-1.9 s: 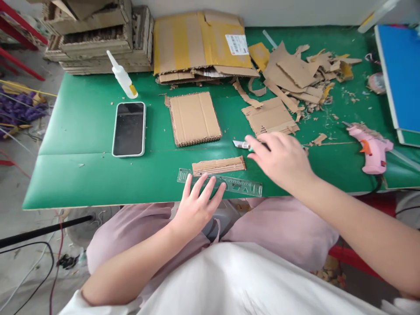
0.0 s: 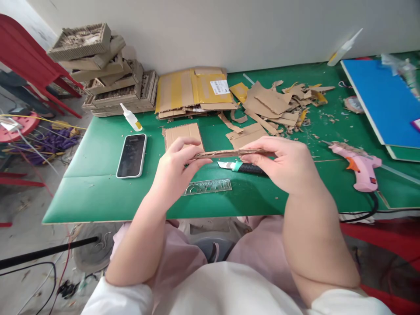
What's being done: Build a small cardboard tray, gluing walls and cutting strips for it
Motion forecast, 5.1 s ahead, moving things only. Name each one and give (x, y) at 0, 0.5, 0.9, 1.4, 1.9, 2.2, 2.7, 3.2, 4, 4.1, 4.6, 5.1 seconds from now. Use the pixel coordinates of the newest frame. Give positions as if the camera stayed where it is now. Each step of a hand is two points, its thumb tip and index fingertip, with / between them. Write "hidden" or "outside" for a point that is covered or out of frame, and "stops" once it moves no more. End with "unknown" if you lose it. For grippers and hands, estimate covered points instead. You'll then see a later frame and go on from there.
narrow cardboard strip: (224, 154) (214, 155) (213, 156) (214, 161) (216, 162) (214, 163) (223, 161) (225, 157) (224, 162) (219, 171) (218, 201) (216, 184)
black and teal utility knife: (249, 168) (249, 168) (249, 168) (249, 168) (249, 168) (249, 168) (249, 168) (249, 168) (249, 168) (249, 167) (247, 165) (255, 159)
left hand: (207, 157)/(207, 155) (212, 160)/(205, 149) (208, 154)/(205, 146) (201, 159)/(207, 159) (209, 169)/(215, 150) (212, 168)/(218, 156) (206, 172)/(212, 154) (207, 166)/(214, 151) (213, 173)/(215, 154) (217, 178)/(218, 173) (213, 202)/(212, 209) (209, 189)/(215, 181)
right hand: (241, 154)/(238, 155) (233, 152)/(235, 165) (231, 158)/(223, 153) (230, 160)/(221, 156) (234, 164)/(226, 155) (231, 168)/(228, 154) (242, 165)/(240, 151) (244, 162)/(239, 148) (238, 154)/(232, 135) (234, 159)/(229, 135) (241, 168)/(237, 162) (250, 163)/(240, 155)

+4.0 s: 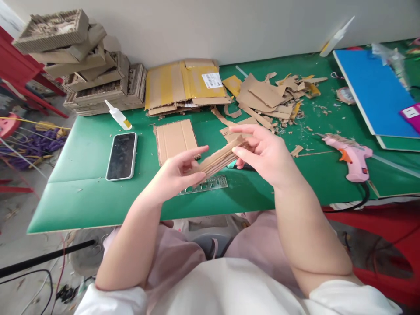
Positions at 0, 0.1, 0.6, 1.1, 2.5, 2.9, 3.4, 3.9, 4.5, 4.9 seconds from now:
narrow cardboard strip: (218, 159) (214, 169) (213, 199) (210, 182) (206, 186) (208, 184) stops
black and teal utility knife: (245, 166) (245, 165) (243, 161) (251, 154) (262, 174) (273, 174) (286, 173) (269, 177) (267, 178) (276, 177)
left hand: (207, 172)/(209, 152) (212, 177)/(212, 171) (209, 201)/(208, 208) (205, 188)/(210, 179) (212, 211)/(209, 191) (211, 211)/(210, 191) (210, 212)/(210, 191) (219, 217)/(212, 189) stops
right hand: (232, 150)/(225, 131) (228, 156)/(222, 131) (236, 165)/(232, 158) (245, 159)/(234, 151) (229, 185)/(224, 184) (239, 184)/(233, 184) (254, 181)/(248, 182) (238, 185)/(237, 183) (237, 184)/(232, 184) (246, 182)/(241, 183)

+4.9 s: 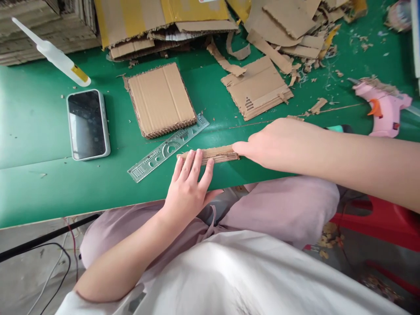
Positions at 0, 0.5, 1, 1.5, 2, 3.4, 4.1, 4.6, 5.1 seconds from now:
narrow cardboard strip: (208, 156) (209, 155) (208, 155) (209, 155) (208, 155) (214, 151) (206, 136) (205, 154) (212, 155)
black and teal utility knife: (292, 140) (315, 138) (304, 139) (294, 141) (305, 141) (292, 134) (271, 114) stops
left hand: (221, 191)/(213, 161) (221, 190)/(212, 161) (221, 190)/(212, 161) (220, 189)/(212, 161) (219, 189)/(212, 162) (206, 156)/(213, 147) (213, 131)/(206, 135) (208, 123)/(200, 136) (211, 131)/(205, 137)
right hand: (255, 149)/(246, 151) (265, 149)/(266, 147) unknown

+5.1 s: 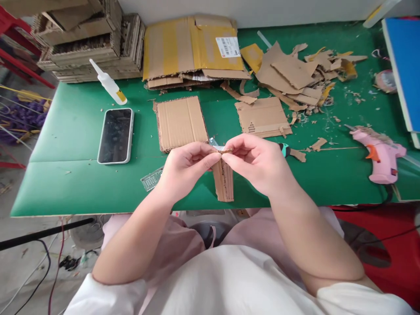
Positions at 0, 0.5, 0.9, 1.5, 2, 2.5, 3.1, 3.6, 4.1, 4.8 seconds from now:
narrow cardboard strip: (222, 176) (229, 184) (230, 179) (227, 171) (225, 178) (221, 164) (211, 163) (218, 147) (209, 174) (203, 179)
black and teal utility knife: (279, 150) (279, 150) (279, 150) (279, 150) (279, 150) (279, 150) (279, 150) (279, 150) (249, 152) (243, 178)
left hand: (225, 156)/(218, 160) (225, 156)/(218, 161) (229, 162)/(218, 156) (229, 163)/(220, 146) (231, 164)/(209, 148) (224, 159)/(206, 136) (206, 136)/(214, 139) (218, 152)/(212, 149) (207, 168)/(213, 170) (187, 193)/(196, 184)
right hand: (221, 157)/(223, 157) (223, 158)/(225, 156) (221, 158)/(222, 161) (223, 158)/(224, 159) (222, 163)/(217, 159) (217, 161)/(217, 158) (225, 154)/(218, 158) (218, 153)/(219, 155) (245, 159)/(240, 145) (234, 182)/(233, 177)

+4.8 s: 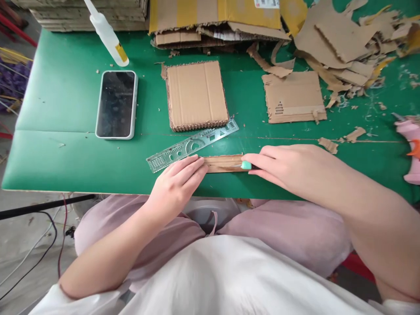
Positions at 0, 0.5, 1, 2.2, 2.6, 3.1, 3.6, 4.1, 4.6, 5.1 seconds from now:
black and teal utility knife: (266, 165) (261, 165) (270, 167) (265, 171) (269, 172) (276, 173) (283, 172) (278, 171) (280, 174) (281, 174)
left hand: (198, 178)/(210, 168) (199, 176)/(210, 168) (198, 177)/(210, 169) (206, 177)/(216, 169) (205, 177)/(214, 169) (204, 176)/(215, 168) (204, 175)/(215, 168) (208, 171)/(223, 168) stops
right hand: (254, 170)/(251, 164) (259, 165)/(250, 162) (280, 165)/(259, 165) (278, 176)/(244, 161) (277, 175)/(253, 162) (289, 173)/(264, 163) (289, 170)/(274, 167) (297, 168)/(270, 164) (301, 173)/(270, 166) (292, 173)/(273, 169)

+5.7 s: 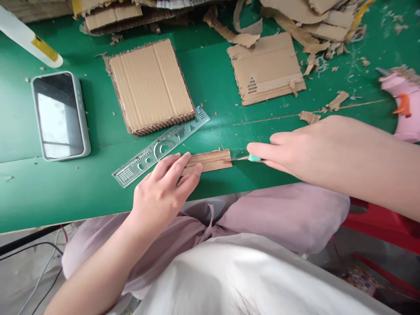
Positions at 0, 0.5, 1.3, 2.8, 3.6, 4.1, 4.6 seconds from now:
narrow cardboard strip: (200, 162) (201, 161) (217, 90) (220, 129) (220, 145) (219, 153) (213, 148)
black and teal utility knife: (272, 158) (293, 156) hidden (308, 99) stops
left hand: (184, 177)/(200, 169) (187, 177)/(198, 168) (211, 89)/(208, 105) (232, 119)/(217, 111) (226, 106)/(212, 111) (233, 115)/(213, 126) (221, 101)/(209, 114)
right hand: (294, 152)/(267, 155) (287, 152)/(284, 149) (244, 65)/(232, 65) (223, 127)/(217, 119) (213, 125)/(215, 120) (218, 112)/(222, 117) (231, 106)/(232, 113)

